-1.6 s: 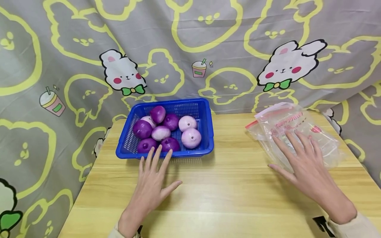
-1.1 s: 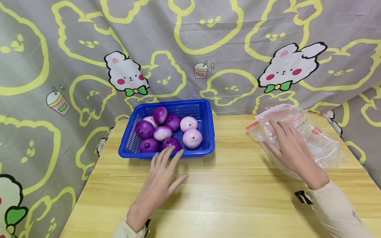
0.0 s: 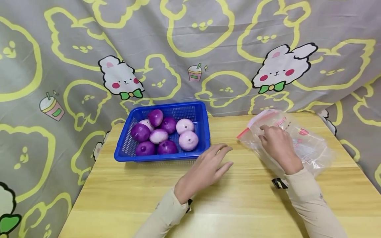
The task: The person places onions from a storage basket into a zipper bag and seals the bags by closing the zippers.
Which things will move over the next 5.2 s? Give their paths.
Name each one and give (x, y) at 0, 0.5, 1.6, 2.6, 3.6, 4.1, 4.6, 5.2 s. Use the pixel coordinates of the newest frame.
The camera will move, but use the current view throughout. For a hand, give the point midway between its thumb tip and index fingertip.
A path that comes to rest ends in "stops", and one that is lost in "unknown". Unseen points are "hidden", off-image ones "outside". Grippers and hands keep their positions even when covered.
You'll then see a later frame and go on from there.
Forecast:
clear bag with lilac zipper: (283, 138) (278, 139) (261, 134) (241, 131) (225, 144) (221, 144) (223, 154) (231, 165)
left hand: (234, 156) (243, 135) (251, 148) (247, 158) (234, 169) (223, 176) (208, 173) (210, 179)
right hand: (263, 132) (259, 137) (259, 149) (254, 141) (234, 155) (227, 152) (241, 159) (251, 162)

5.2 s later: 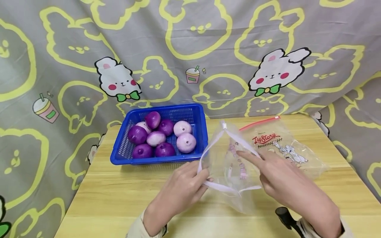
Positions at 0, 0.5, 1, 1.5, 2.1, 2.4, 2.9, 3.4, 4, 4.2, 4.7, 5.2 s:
clear bag with lilac zipper: (232, 165) (234, 165) (230, 159) (240, 156) (237, 165) (239, 170) (240, 168) (243, 167) (244, 169) (244, 169) stops
left hand: (210, 180) (211, 173) (203, 162) (207, 165) (214, 171) (215, 172) (204, 164) (189, 146) (187, 140) stops
right hand: (250, 163) (246, 146) (243, 148) (258, 145) (245, 154) (241, 165) (243, 160) (244, 159) (244, 160) stops

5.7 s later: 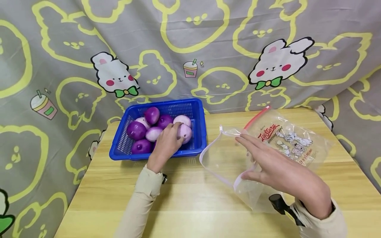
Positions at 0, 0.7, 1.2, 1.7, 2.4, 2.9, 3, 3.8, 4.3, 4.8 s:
clear bag with lilac zipper: (238, 169) (235, 167) (234, 166) (232, 166) (232, 167) (231, 169) (232, 169) (228, 166) (227, 161) (226, 156)
pale lilac onion: (183, 134) (181, 132) (179, 132) (180, 129) (195, 143) (212, 156) (214, 158) (219, 169) (222, 161) (222, 161)
left hand: (182, 131) (179, 130) (179, 129) (180, 127) (196, 141) (214, 155) (216, 157) (221, 160) (213, 175) (214, 166)
right hand: (239, 157) (236, 156) (235, 156) (234, 156) (234, 155) (232, 156) (234, 156) (230, 158) (236, 146) (241, 145)

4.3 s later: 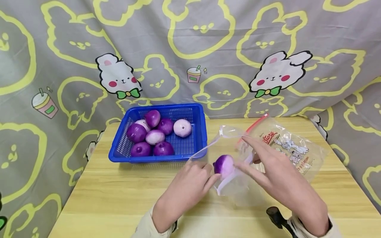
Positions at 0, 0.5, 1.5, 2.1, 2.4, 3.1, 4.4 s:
dark purple onion: (163, 149) (163, 149) (163, 149) (168, 148) (168, 147) (168, 145) (169, 139)
left hand: (216, 179) (217, 170) (170, 143) (166, 147) (168, 148) (169, 146) (170, 139)
right hand: (240, 151) (246, 150) (233, 150) (234, 149) (232, 148) (236, 146) (236, 147)

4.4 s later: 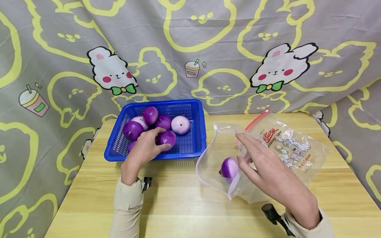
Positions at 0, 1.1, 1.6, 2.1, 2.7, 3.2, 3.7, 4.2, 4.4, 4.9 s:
clear bag with lilac zipper: (230, 163) (230, 163) (229, 163) (231, 165) (230, 172) (234, 147) (230, 171) (229, 159) (226, 149) (223, 146)
pale lilac onion: (230, 167) (230, 167) (230, 167) (230, 167) (230, 167) (230, 167) (221, 186) (223, 177) (221, 170) (219, 164)
dark purple onion: (166, 139) (175, 137) (186, 142) (210, 154) (219, 160) (230, 134) (227, 164) (231, 155) (227, 144) (231, 139)
left hand: (168, 138) (177, 137) (188, 144) (213, 160) (222, 163) (222, 175) (214, 168) (204, 159) (203, 157) (199, 157)
right hand: (237, 147) (237, 146) (236, 147) (235, 148) (232, 156) (259, 136) (241, 165) (246, 165) (245, 153) (244, 145)

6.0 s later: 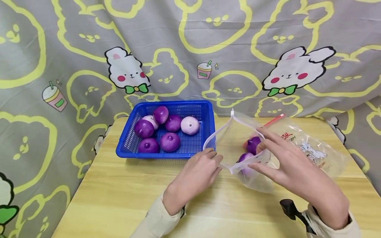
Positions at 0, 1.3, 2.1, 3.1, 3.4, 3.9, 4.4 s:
clear bag with lilac zipper: (241, 151) (244, 157) stops
left hand: (221, 166) (212, 153) (194, 139) (181, 136) (177, 136) (172, 137) (172, 140)
right hand: (255, 161) (258, 143) (260, 144) (257, 143) stops

